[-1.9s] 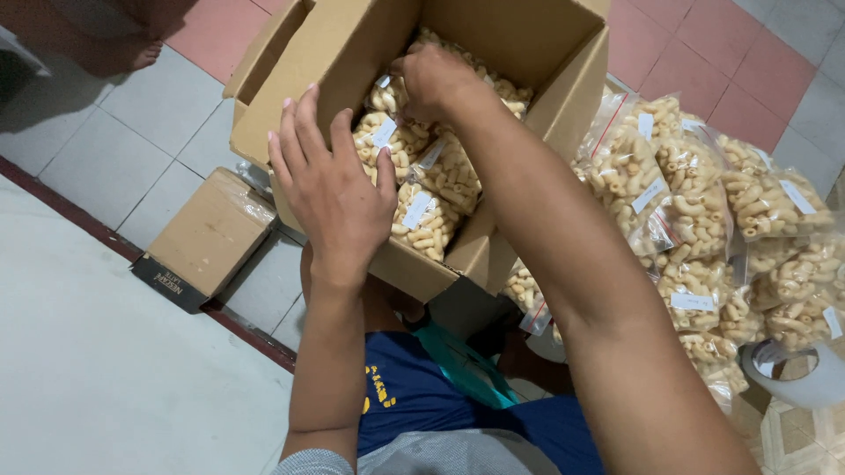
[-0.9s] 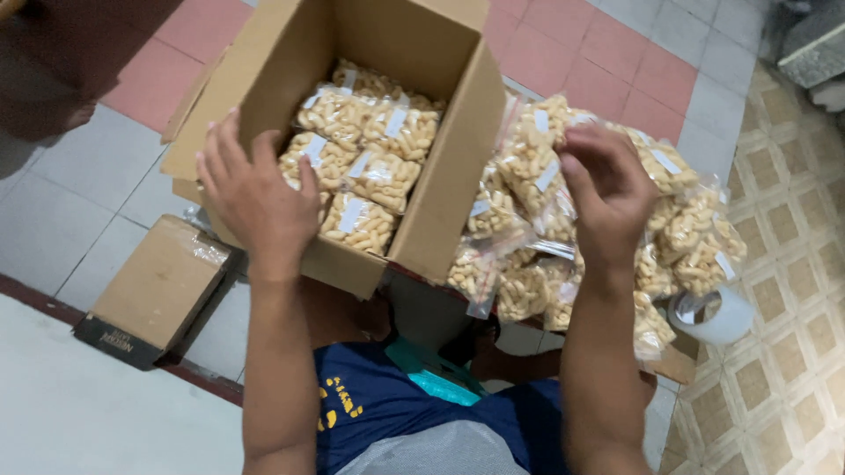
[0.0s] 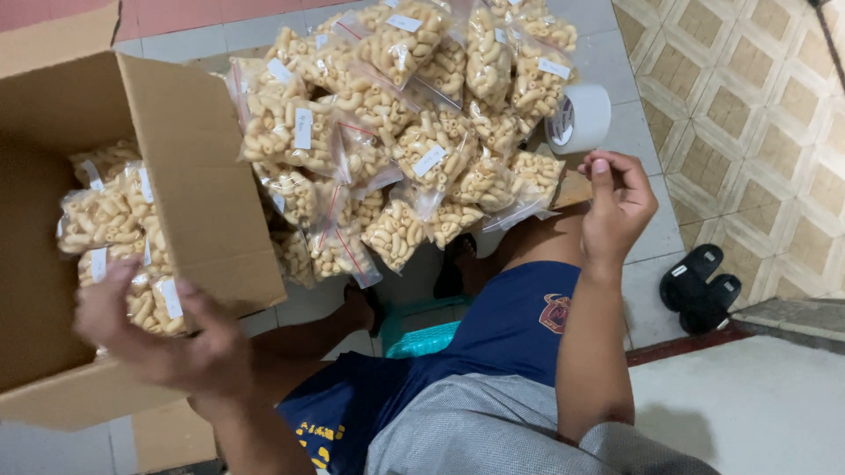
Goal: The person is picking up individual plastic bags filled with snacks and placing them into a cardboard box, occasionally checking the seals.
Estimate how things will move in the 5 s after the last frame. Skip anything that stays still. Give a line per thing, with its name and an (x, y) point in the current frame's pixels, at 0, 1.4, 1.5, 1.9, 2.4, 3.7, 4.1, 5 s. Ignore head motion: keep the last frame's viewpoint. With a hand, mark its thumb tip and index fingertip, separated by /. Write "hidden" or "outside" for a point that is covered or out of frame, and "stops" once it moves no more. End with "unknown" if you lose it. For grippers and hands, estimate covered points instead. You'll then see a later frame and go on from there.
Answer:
clear zip bag of macaroni snacks: (400, 42) (400, 42) (400, 42) (400, 42) (393, 44) (407, 184) (408, 208) (386, 232)
left hand: (171, 285)/(128, 270) (414, 292)/(409, 265) (408, 297)/(406, 269) (396, 312)/(394, 283) (377, 318)/(371, 288) (373, 236)/(359, 203) (361, 240)/(365, 229) (329, 229)/(339, 207)
right hand: (600, 158)/(594, 156) (514, 197)/(525, 164) (514, 186)/(526, 152) (483, 109)/(505, 67) (409, 96)/(388, 53) (471, 204)/(470, 183) (464, 225)/(458, 178) (419, 249)/(420, 210)

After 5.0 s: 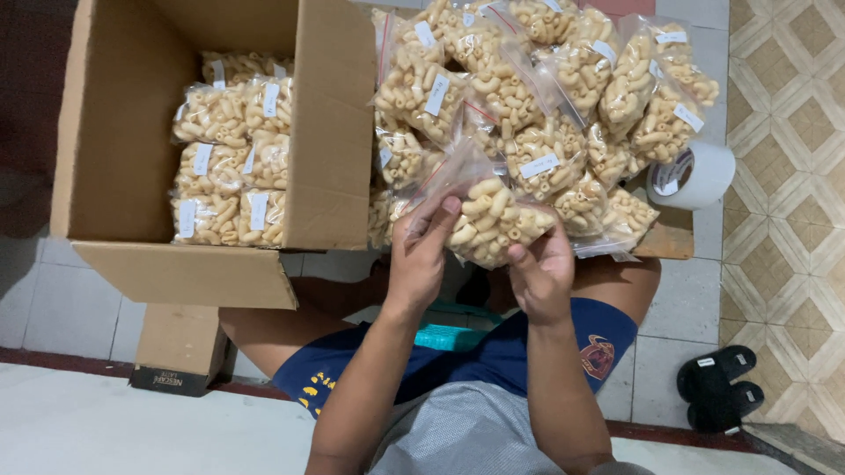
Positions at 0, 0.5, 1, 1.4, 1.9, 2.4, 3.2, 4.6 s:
clear zip bag of macaroni snacks: (488, 218) (486, 261) (492, 242) (497, 241) (498, 242) (494, 250) (503, 267) (491, 231)
left hand: (457, 194)/(470, 177) (481, 238)/(496, 233) (483, 230)/(484, 219) (484, 230)/(480, 215) (473, 225)/(469, 220) (464, 221)/(461, 218) (484, 237)/(500, 235) (476, 262)/(468, 212)
right hand: (517, 244)/(527, 207) (512, 233)/(510, 228) (527, 226)/(532, 220) (509, 232)/(521, 227) (510, 236)/(522, 237) (531, 222)/(533, 224) (497, 239)/(495, 224) (468, 252)/(501, 196)

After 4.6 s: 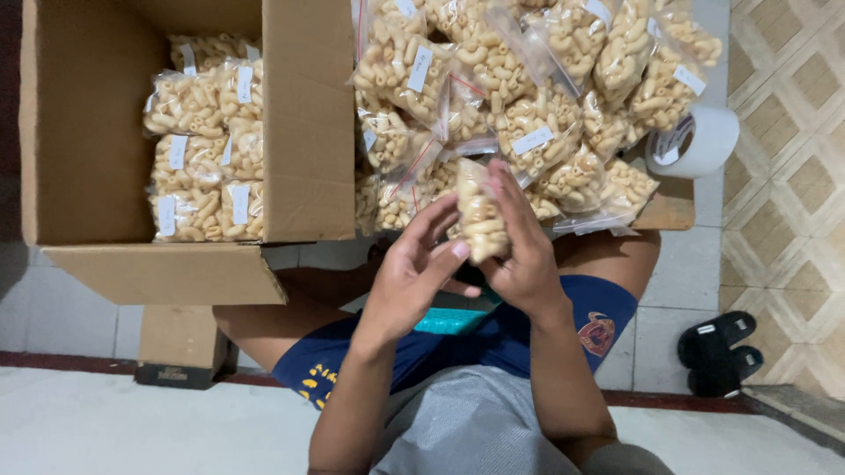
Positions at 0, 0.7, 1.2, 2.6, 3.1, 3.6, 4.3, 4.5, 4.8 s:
clear zip bag of macaroni snacks: (481, 214) (478, 207) (337, 216) (102, 58) (224, 28) (237, 28) (222, 44) stops
left hand: (466, 247)/(456, 194) (462, 243)/(430, 188) (353, 239)/(316, 196) (157, 190)/(140, 177) (164, 183)/(155, 182) (169, 177)/(153, 174) stops
right hand: (458, 236)/(489, 176) (488, 238)/(513, 180) (362, 228)/(410, 133) (120, 29)/outside outside outside (246, 40)/(234, 14) (243, 52)/(227, 16) (248, 46)/(249, 33)

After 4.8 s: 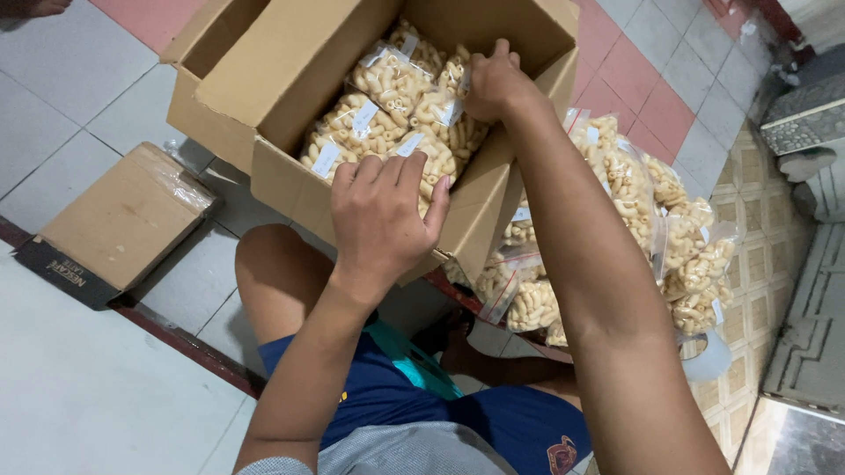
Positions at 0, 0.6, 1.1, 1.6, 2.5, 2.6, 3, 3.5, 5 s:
clear zip bag of macaroni snacks: (458, 75) (457, 77) (459, 76) (474, 84) stops
clear zip bag of macaroni snacks: hidden hidden hidden (623, 342) (623, 342) (623, 342) (623, 342) (635, 351) (609, 376)
left hand: (446, 177)/(422, 157) (446, 177)/(424, 159) (452, 176)/(423, 152) (443, 177)/(413, 158) (478, 229)/(466, 215) (513, 258)/(503, 234) (537, 274)/(541, 256) (528, 266)/(533, 255) (620, 459)/(639, 380)
right hand: (480, 93)/(478, 82) (480, 109)/(477, 98) (468, 129)/(473, 67) (504, 130)/(506, 120) (702, 394)/(701, 390) (700, 394)/(703, 390) (638, 385)/(674, 380) (671, 391)/(677, 383) (660, 393)/(666, 394)

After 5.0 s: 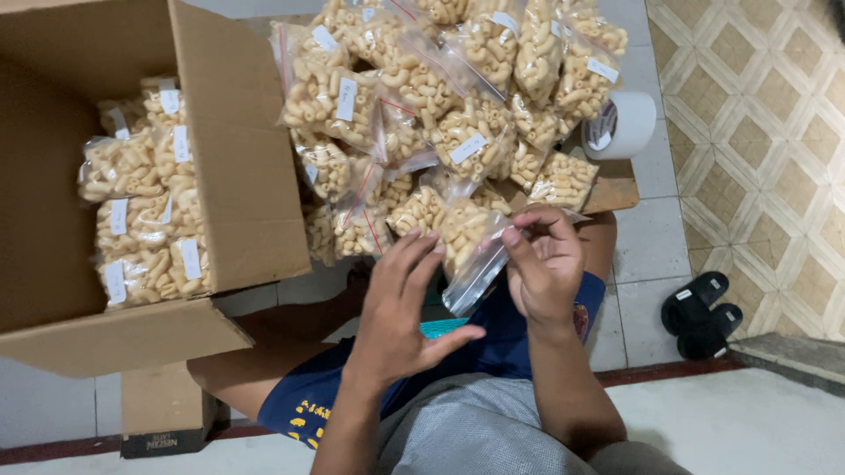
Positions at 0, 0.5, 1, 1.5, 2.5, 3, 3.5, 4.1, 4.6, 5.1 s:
clear zip bag of macaroni snacks: (471, 247) (418, 269) (415, 276) (448, 229) (456, 243) (441, 262) (425, 263) (404, 270) (400, 283) (433, 252)
left hand: (484, 332)/(444, 252) (389, 260)/(411, 252) (375, 250)/(396, 245) (415, 257)/(402, 227) (422, 266)/(416, 240) (423, 250)/(426, 242) (391, 240)/(390, 227) (369, 240)/(371, 230) (349, 242)/(344, 228) (380, 243)/(362, 214)
right hand: (508, 232)/(520, 226) (468, 266)/(474, 244) (418, 307)/(425, 246) (464, 233)/(476, 217) (496, 217)/(492, 211) (468, 235)/(466, 227) (448, 247)/(456, 219) (386, 301)/(385, 266) (380, 324)/(402, 247) (430, 284)/(448, 220)

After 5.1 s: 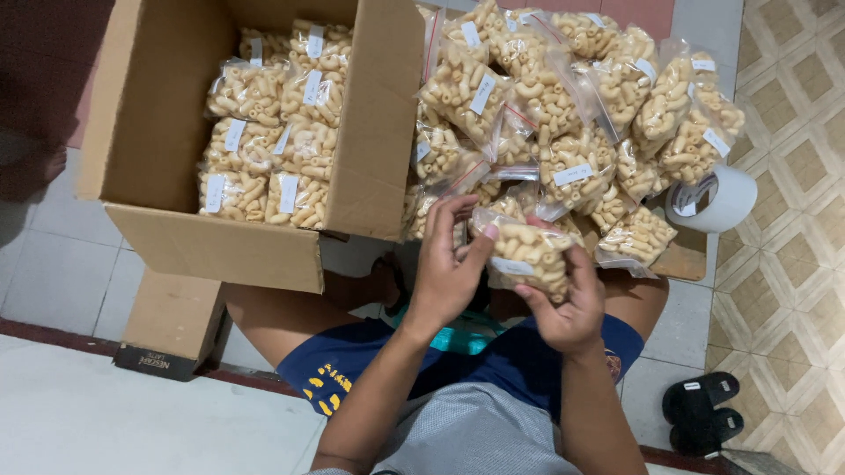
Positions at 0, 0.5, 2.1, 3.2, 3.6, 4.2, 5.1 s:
clear zip bag of macaroni snacks: (526, 256) (526, 251) hidden (237, 47) (235, 45) (218, 41) (195, 52)
left hand: (491, 230)/(476, 200) (508, 271)/(492, 221) (222, 141)/(105, 115) (224, 139)/(119, 113) (221, 138)/(123, 113) (221, 142)/(145, 124) (230, 139)/(175, 128)

